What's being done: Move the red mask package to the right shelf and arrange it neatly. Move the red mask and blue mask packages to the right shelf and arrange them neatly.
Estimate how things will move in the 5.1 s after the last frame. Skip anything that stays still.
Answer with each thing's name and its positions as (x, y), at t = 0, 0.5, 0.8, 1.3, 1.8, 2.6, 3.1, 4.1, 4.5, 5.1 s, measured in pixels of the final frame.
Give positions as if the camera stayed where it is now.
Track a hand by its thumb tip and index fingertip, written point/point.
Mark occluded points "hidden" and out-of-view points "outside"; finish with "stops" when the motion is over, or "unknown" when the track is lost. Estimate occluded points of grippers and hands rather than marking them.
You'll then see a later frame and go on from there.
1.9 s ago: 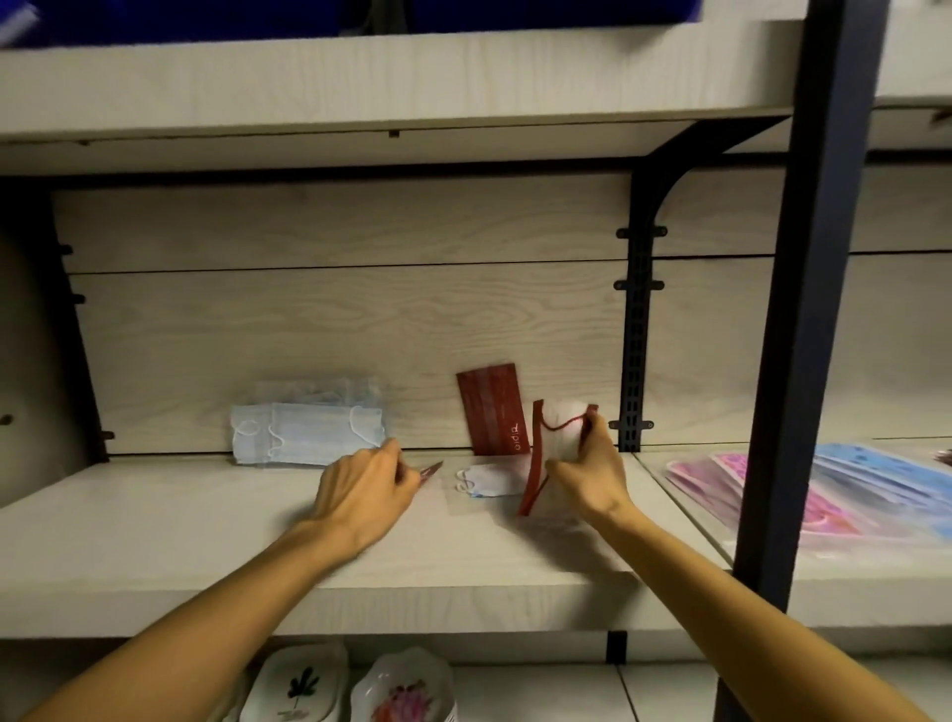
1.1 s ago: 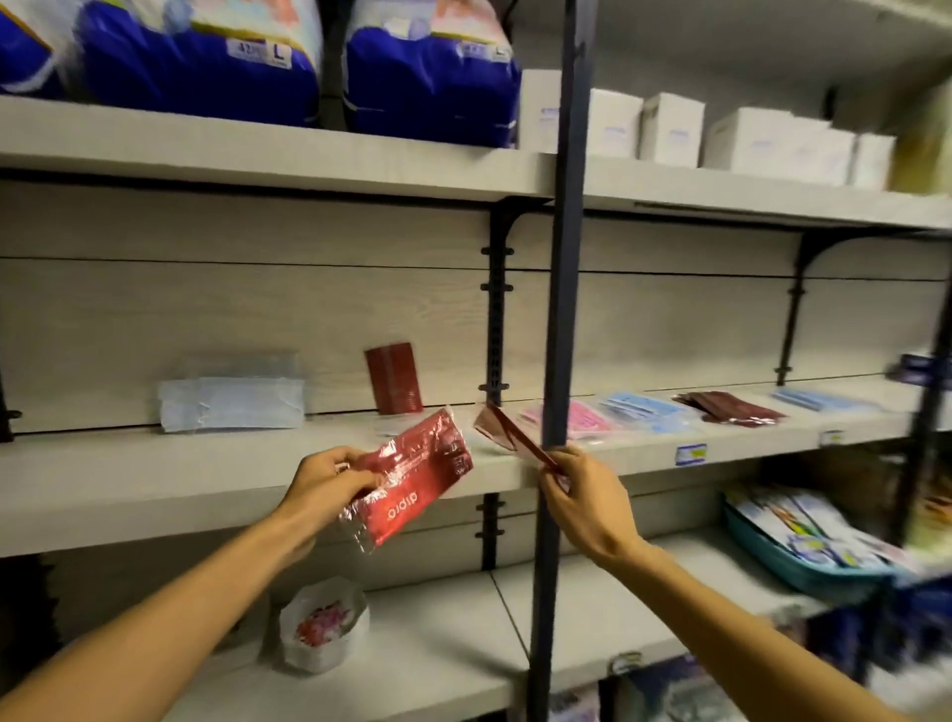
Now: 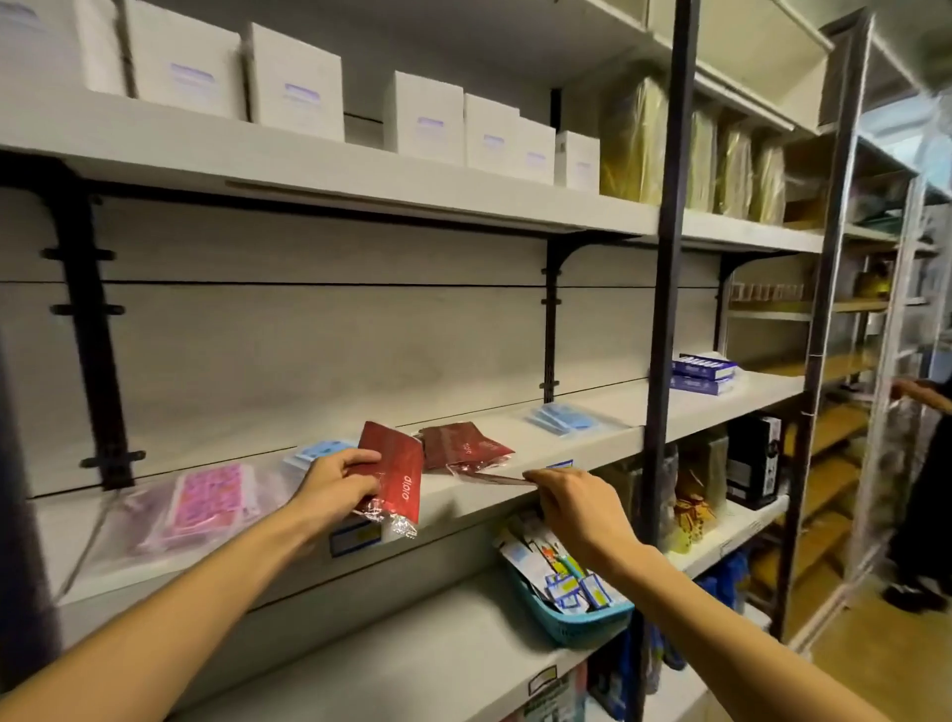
red mask package: (388, 476) (436, 440) (451, 445) (462, 454) (462, 454) hidden hidden hidden hidden hidden
red mask package with white back: (494, 476) (490, 428) (457, 432) (447, 447) (445, 457) (471, 439) stops
left hand: (372, 493)/(381, 463) (423, 449)/(419, 429) (437, 426)/(413, 415) (439, 425)/(405, 428) (442, 417)/(398, 421) (383, 494)/(342, 461) outside outside outside outside
right hand: (544, 490)/(521, 468) (529, 425)/(519, 427) (475, 427)/(483, 438) (483, 421)/(488, 416) (494, 413)/(490, 433) (428, 462)/(427, 436) (147, 712)/(146, 625) outside outside outside

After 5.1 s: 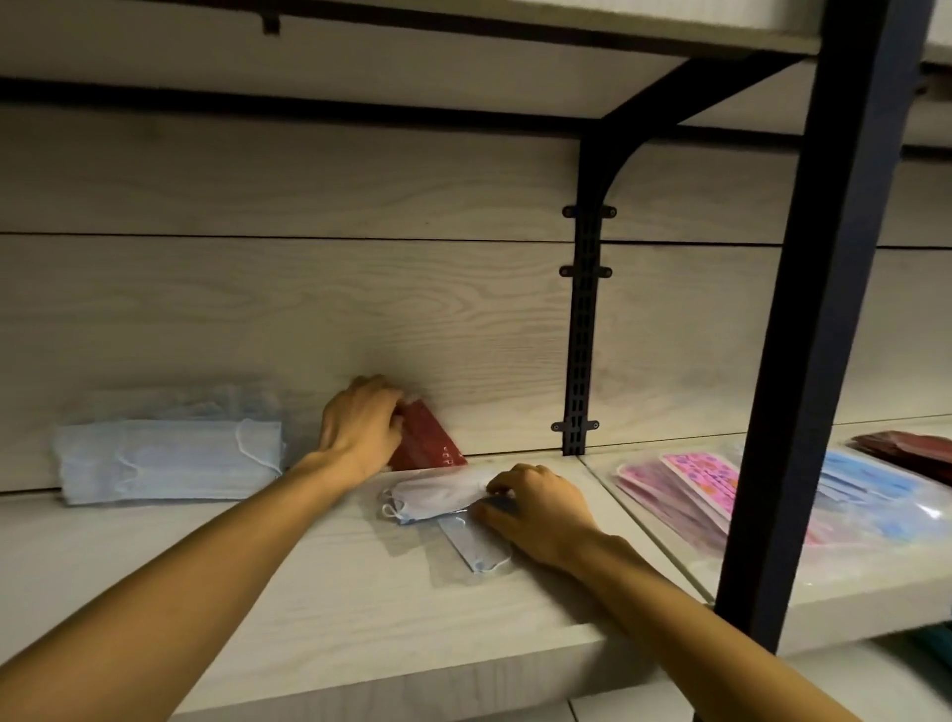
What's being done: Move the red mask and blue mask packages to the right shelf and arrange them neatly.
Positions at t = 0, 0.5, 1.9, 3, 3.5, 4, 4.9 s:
red mask package: (422, 439) (359, 401) (540, 707) (862, 480) (797, 438) (879, 428) (917, 456)
blue patterned mask package: (439, 494) (487, 423) outside outside (876, 484) (884, 484) (884, 484)
left hand: (398, 411)/(401, 401) (310, 416)/(299, 398) outside (921, 511)/(899, 483) (845, 458)/(821, 435) (932, 444)/(889, 416) outside/(907, 405)
right hand: (475, 500)/(488, 490) (518, 433)/(504, 442) outside outside (907, 475)/(888, 451) outside outside

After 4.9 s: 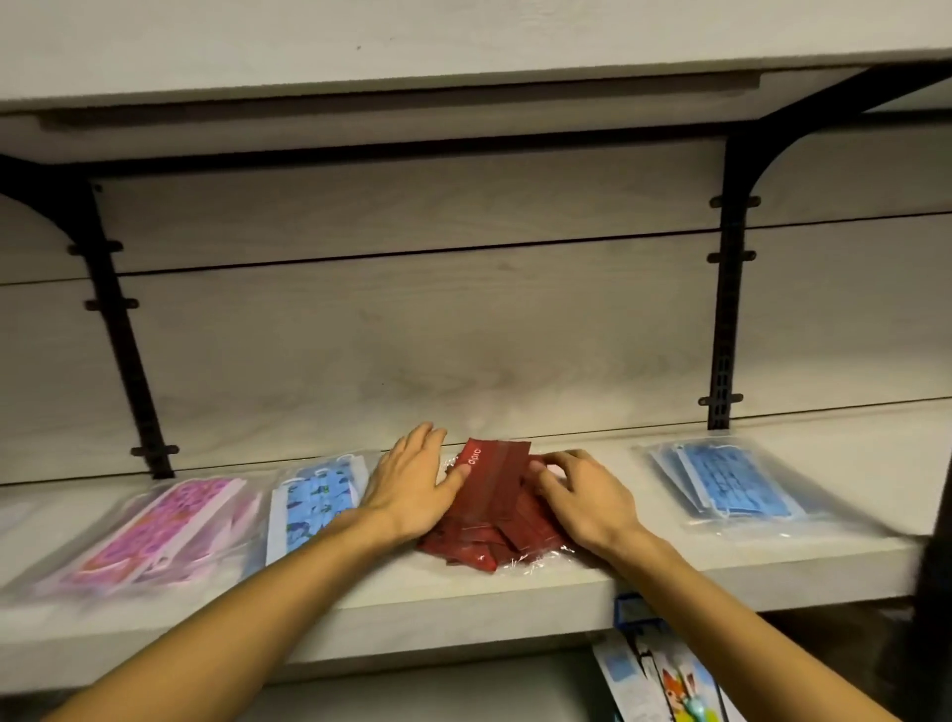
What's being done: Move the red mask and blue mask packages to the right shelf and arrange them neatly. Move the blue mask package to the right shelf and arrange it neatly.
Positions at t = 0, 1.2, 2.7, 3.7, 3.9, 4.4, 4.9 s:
left hand: (469, 465)/(441, 424) outside outside outside outside outside outside
right hand: (531, 464)/(535, 463) outside outside outside outside outside outside

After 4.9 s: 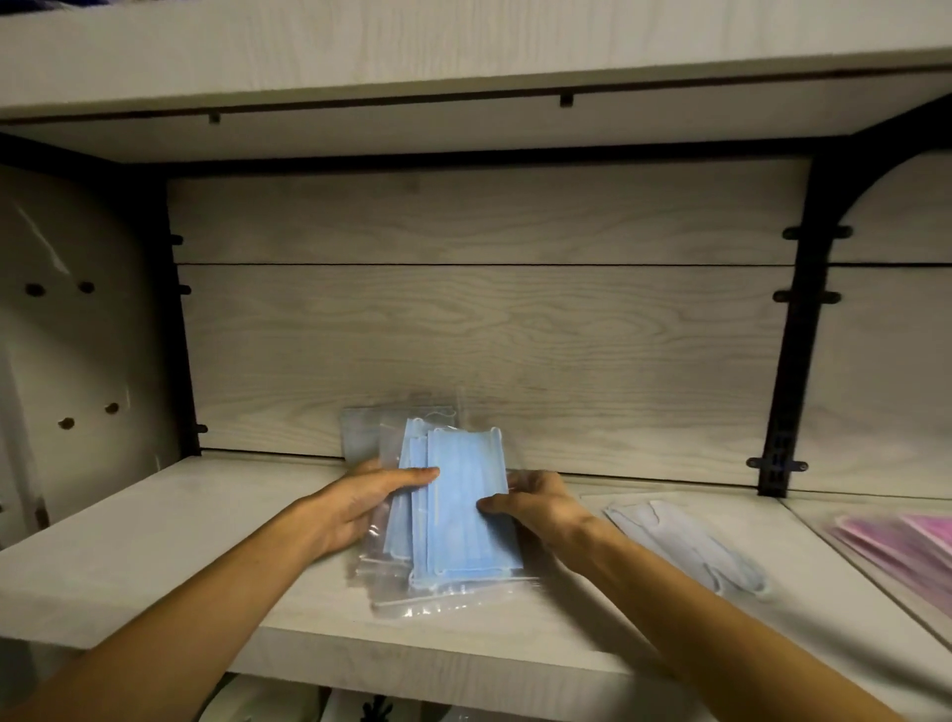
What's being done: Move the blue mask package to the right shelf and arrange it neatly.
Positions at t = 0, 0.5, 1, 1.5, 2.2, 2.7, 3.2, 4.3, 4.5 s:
blue patterned mask package: (686, 545) (686, 545) (651, 523) (656, 519) (644, 524) (715, 536) outside outside outside
bunch of plain blue mask packages: (451, 503) (486, 521) (547, 533) (530, 531) (515, 516) (561, 543) hidden outside outside
left hand: (440, 478)/(435, 472) (474, 494)/(452, 486) (523, 506)/(494, 497) (509, 506)/(477, 486) (467, 492)/(463, 473) (471, 500)/(465, 480) outside outside outside
right hand: (477, 510)/(484, 499) (579, 500)/(594, 478) (659, 526)/(677, 541) (715, 443)/(651, 504) (665, 513)/(659, 512) (772, 548)/(769, 531) outside outside outside

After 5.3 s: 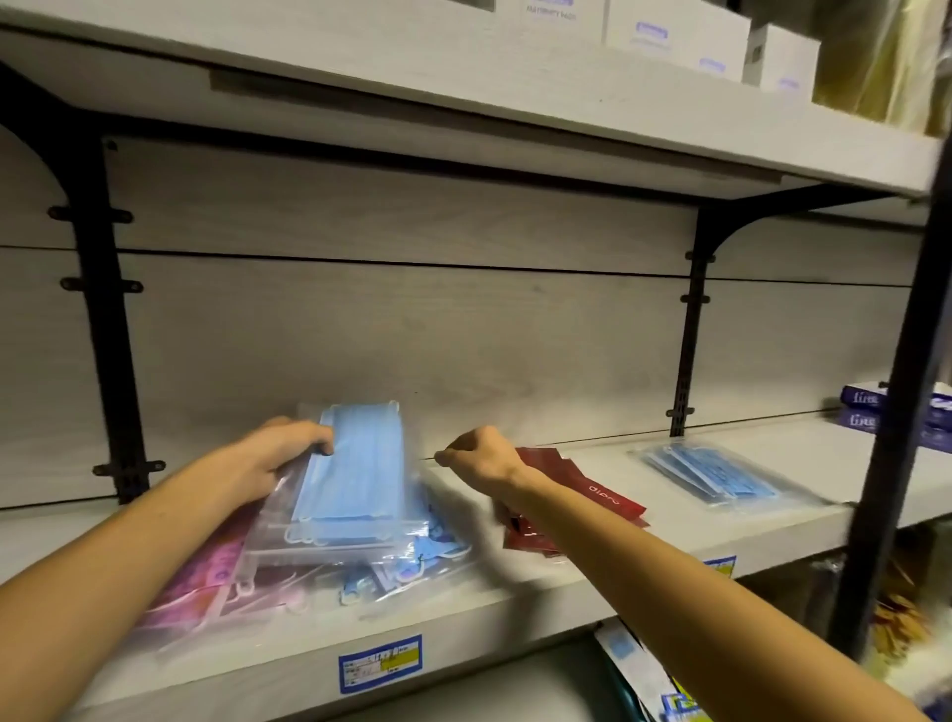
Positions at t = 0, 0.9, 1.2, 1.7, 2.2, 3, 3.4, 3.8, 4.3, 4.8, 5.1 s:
bunch of plain blue mask packages: (351, 476) (619, 470) (685, 456) (647, 483) (630, 486) (638, 488) stops
left hand: (325, 456)/(316, 453) (594, 448)/(593, 453) (629, 458)/(607, 442) (613, 505)/(590, 505) (601, 486)/(579, 469) (422, 700)/(395, 605) unknown
right hand: (438, 454)/(459, 478) (651, 473)/(642, 473) (715, 467)/(714, 470) (669, 483)/(675, 469) (666, 470)/(663, 451) (512, 618)/(519, 544) outside unknown

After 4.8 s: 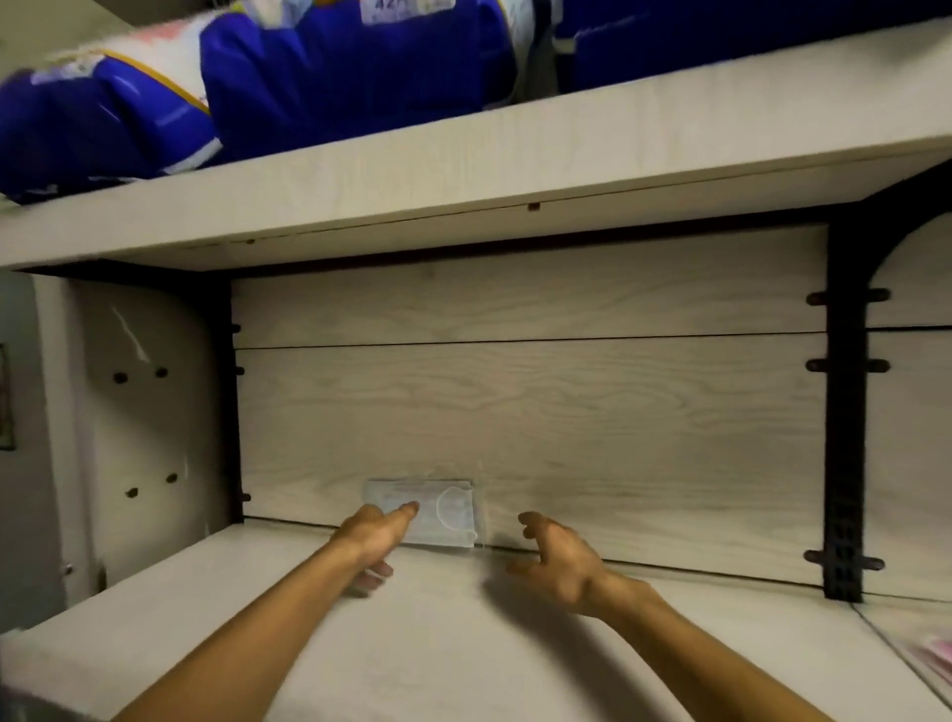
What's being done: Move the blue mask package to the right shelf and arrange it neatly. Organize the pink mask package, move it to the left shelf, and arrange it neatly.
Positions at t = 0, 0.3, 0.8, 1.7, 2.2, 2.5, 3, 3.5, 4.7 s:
single plain blue mask package: (424, 512) (427, 514) (410, 555) (568, 689) outside hidden hidden hidden hidden
left hand: (414, 500)/(385, 532) (405, 468)/(404, 527) (391, 518)/(392, 527) (572, 630)/(563, 631) unknown
right hand: (505, 562)/(522, 512) (467, 552)/(485, 517) (479, 583)/(453, 577) outside/(705, 659) unknown

